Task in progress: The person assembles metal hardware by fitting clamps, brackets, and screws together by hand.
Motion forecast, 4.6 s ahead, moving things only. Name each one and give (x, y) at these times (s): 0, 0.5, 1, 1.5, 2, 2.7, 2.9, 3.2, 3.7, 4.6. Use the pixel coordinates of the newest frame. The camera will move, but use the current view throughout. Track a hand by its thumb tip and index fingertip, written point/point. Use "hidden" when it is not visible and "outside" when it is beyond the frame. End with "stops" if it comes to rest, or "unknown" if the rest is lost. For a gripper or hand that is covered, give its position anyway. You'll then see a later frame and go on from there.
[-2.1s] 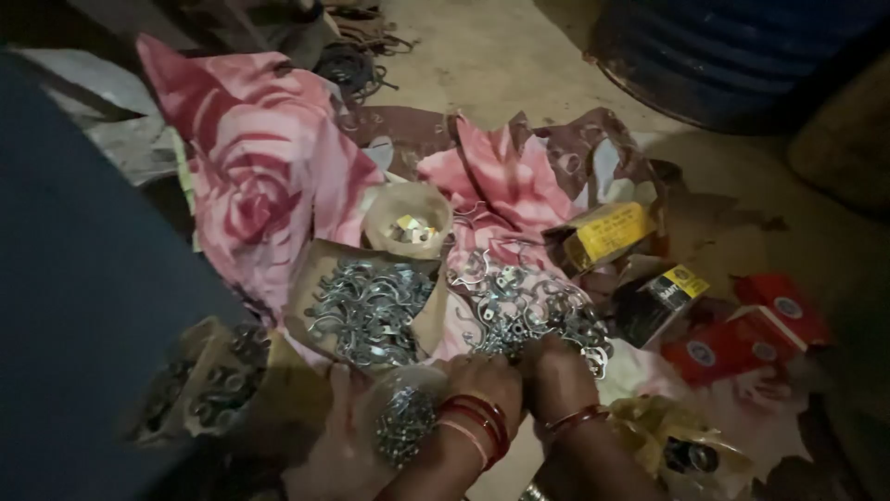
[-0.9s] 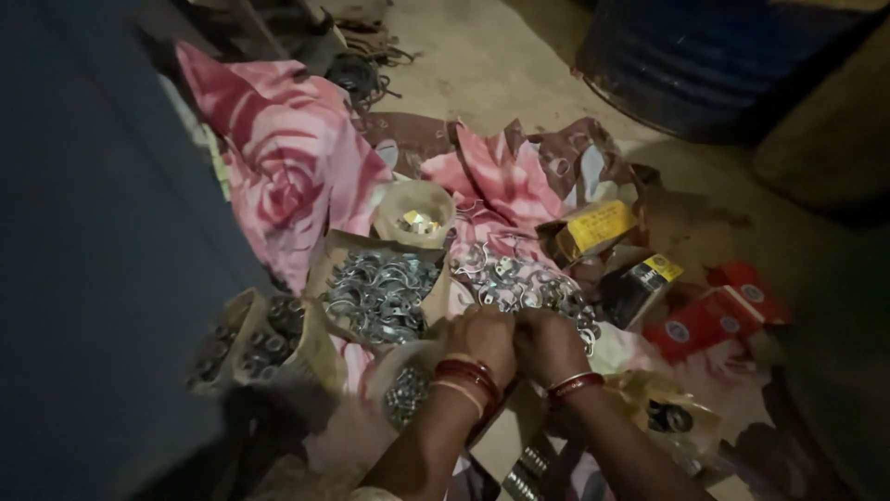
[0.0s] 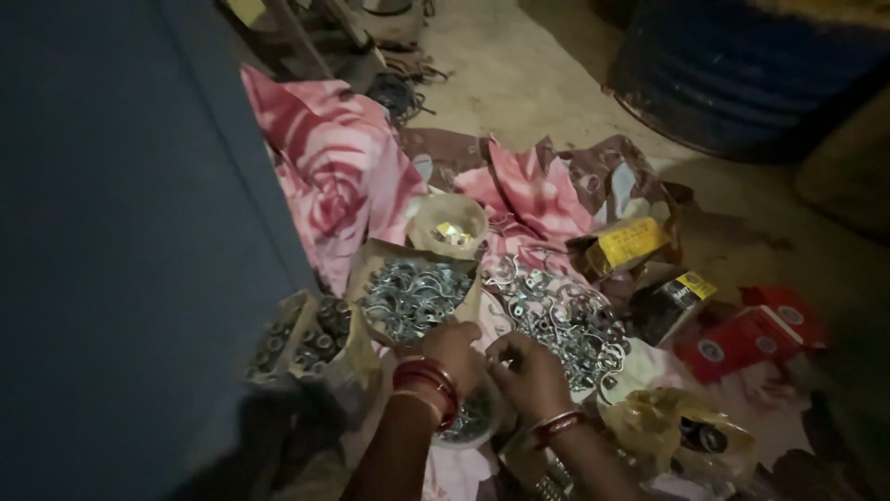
left hand: (478, 354)/(479, 336) (471, 388)/(476, 378) (499, 355)/(498, 351) (529, 386)/(536, 382) (503, 361)/(503, 346) (492, 378)/(481, 364) (528, 370)/(532, 359) (532, 391)/(535, 381) (526, 376)/(524, 359) (499, 357)/(495, 345)
right hand: (492, 363)/(496, 354) (483, 382)/(483, 361) (519, 368)/(518, 360) (545, 374)/(546, 368) (516, 356)/(518, 351) (501, 368)/(496, 360) (542, 369)/(538, 358) (552, 378)/(545, 375) (541, 368)/(544, 364) (508, 370)/(506, 354)

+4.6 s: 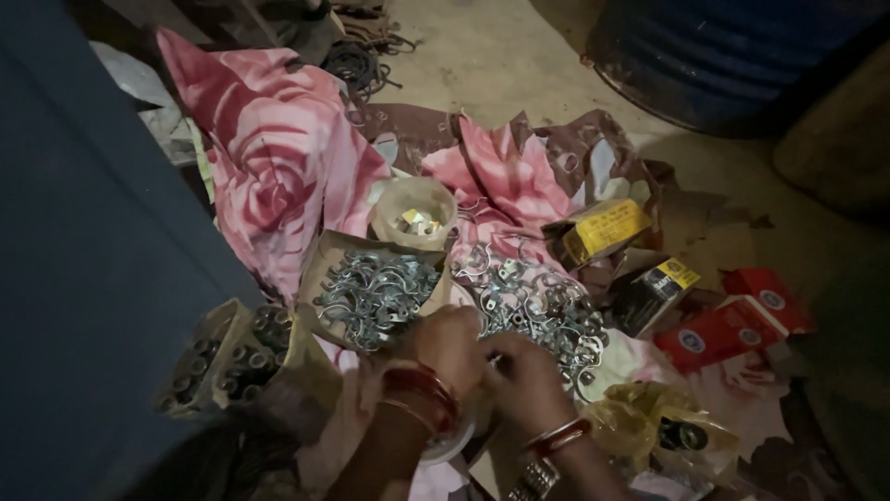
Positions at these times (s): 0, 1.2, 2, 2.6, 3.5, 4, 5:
left hand: (473, 355)/(469, 342) (480, 354)/(494, 343) (460, 421)/(457, 404) (527, 398)/(530, 390) (533, 393)/(531, 380) (429, 428)/(425, 392) (538, 385)/(539, 369)
right hand: (484, 368)/(483, 350) (527, 348)/(525, 352) (473, 404)/(470, 397) (563, 402)/(562, 384) (539, 379)/(548, 367) (432, 423)/(449, 399) (558, 373)/(557, 359)

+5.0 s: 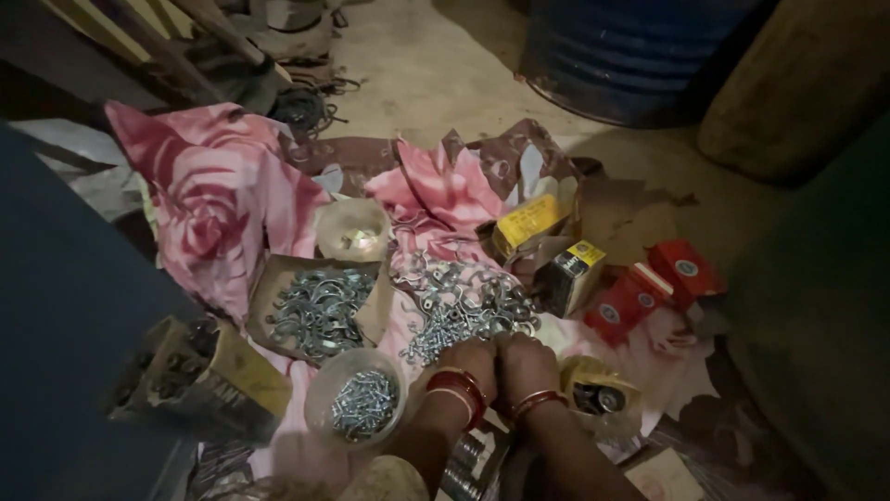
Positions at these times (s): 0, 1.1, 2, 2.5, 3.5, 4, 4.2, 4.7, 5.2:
yellow plastic bag of black rings: (601, 397) (575, 419) (588, 424) (579, 409) stops
left hand: (483, 374)/(486, 360) (535, 421)/(529, 409) (547, 409)/(548, 400) (512, 366)/(508, 361) (427, 291)/(494, 318) (498, 344)/(505, 335) (500, 312)/(495, 297) (406, 260)/(415, 255) (402, 299)/(410, 300)
right hand: (502, 362)/(501, 350) (550, 394)/(563, 384) (561, 386)/(573, 378) (527, 352)/(529, 350) (461, 405)/(456, 354) (510, 430)/(512, 381) (493, 381)/(493, 340) (417, 281)/(424, 265) (407, 310)/(406, 305)

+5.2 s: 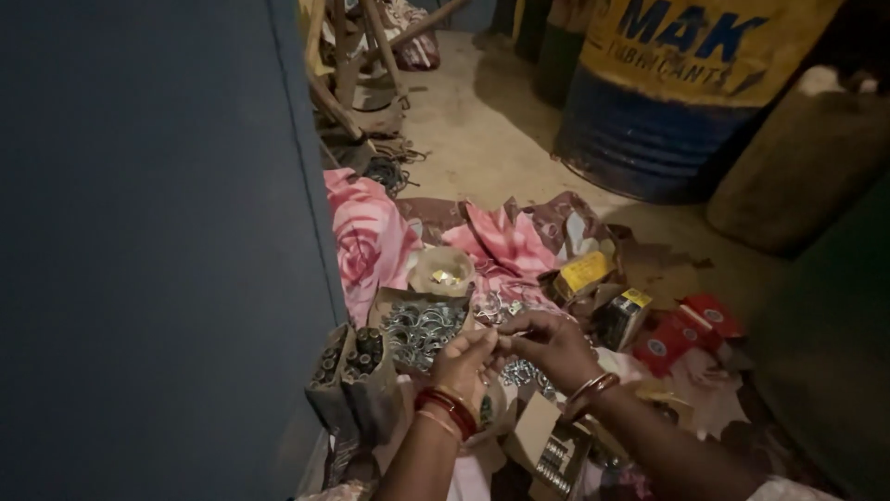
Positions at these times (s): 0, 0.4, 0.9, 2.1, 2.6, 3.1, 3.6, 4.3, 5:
yellow plastic bag of black rings: (642, 415) (642, 415) (642, 415) (631, 439) (642, 435) (637, 396) stops
bunch of curved metal clamps: hidden hidden hidden hidden hidden hidden (564, 340) (548, 343) (505, 342)
left hand: (492, 334)/(496, 335) (543, 353)/(540, 344) (614, 360)/(602, 318) (595, 447)/(591, 432) (605, 412)/(604, 406) (559, 406)/(549, 398) (564, 356)/(561, 362) (554, 357)/(555, 365) (489, 336)/(495, 348)
right hand: (508, 340)/(505, 337) (567, 345)/(562, 343) (620, 326)/(611, 324) (619, 441)/(618, 430) (604, 400)/(605, 398) (569, 379)/(563, 370) (570, 340)/(571, 332) (556, 333)/(550, 321) (523, 323)/(522, 323)

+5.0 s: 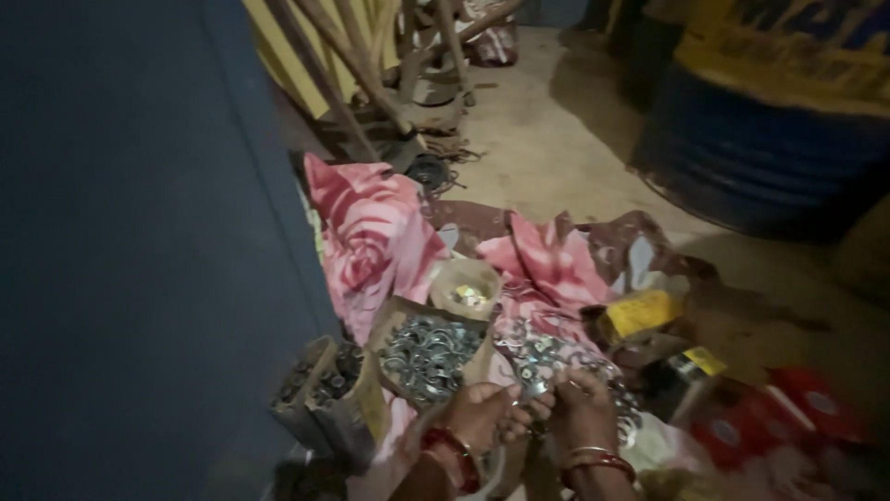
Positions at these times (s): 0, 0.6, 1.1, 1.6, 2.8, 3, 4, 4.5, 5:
bunch of curved metal clamps: (535, 395) (447, 342) hidden hidden hidden hidden hidden hidden hidden
left hand: (516, 386)/(522, 399) (431, 343)/(422, 334) (490, 373)/(493, 361) (560, 448)/(571, 430) (556, 481)/(563, 473) outside outside outside outside/(556, 496)
right hand: (561, 376)/(561, 376) (466, 339)/(470, 334) (500, 380)/(495, 366) (591, 429)/(591, 423) (590, 450)/(587, 447) outside outside outside/(600, 500) outside

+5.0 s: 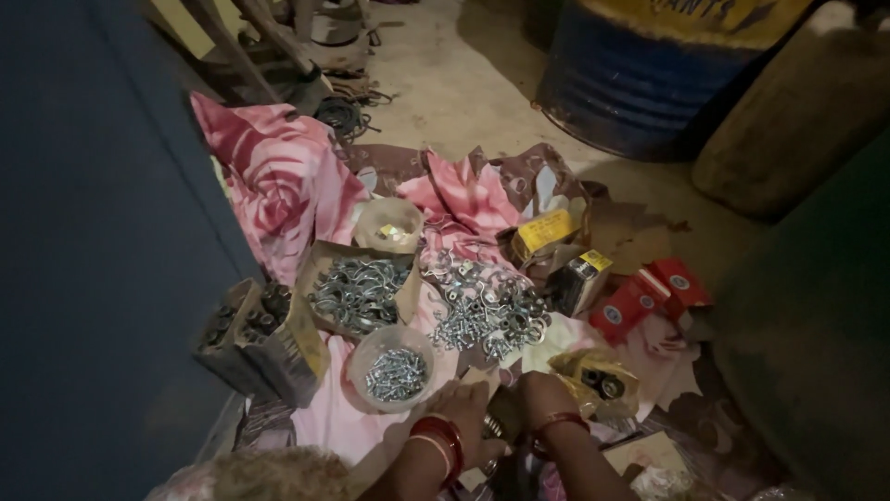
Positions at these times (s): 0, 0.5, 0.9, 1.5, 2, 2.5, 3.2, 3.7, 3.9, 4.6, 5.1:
handful of curved metal clamps: hidden hidden hidden hidden hidden hidden hidden (518, 316) (514, 310) (453, 325) (378, 292)
left hand: (502, 450)/(482, 390) (496, 400)/(492, 367) (495, 384)/(495, 362) (510, 372)/(508, 371) (493, 456)/(490, 435) (481, 462)/(491, 433) (510, 357)/(507, 337) (504, 336)/(504, 311) (493, 326)/(493, 306) (424, 339)/(422, 317) (363, 307)/(351, 278)
right hand: (514, 397)/(524, 399) (547, 337)/(550, 337) (529, 343)/(543, 332) (523, 379)/(521, 373) (506, 432)/(510, 423) (503, 424)/(504, 410) (527, 343)/(530, 338) (517, 326)/(530, 326) (524, 310)/(536, 302) (471, 347)/(470, 323) (400, 301)/(398, 301)

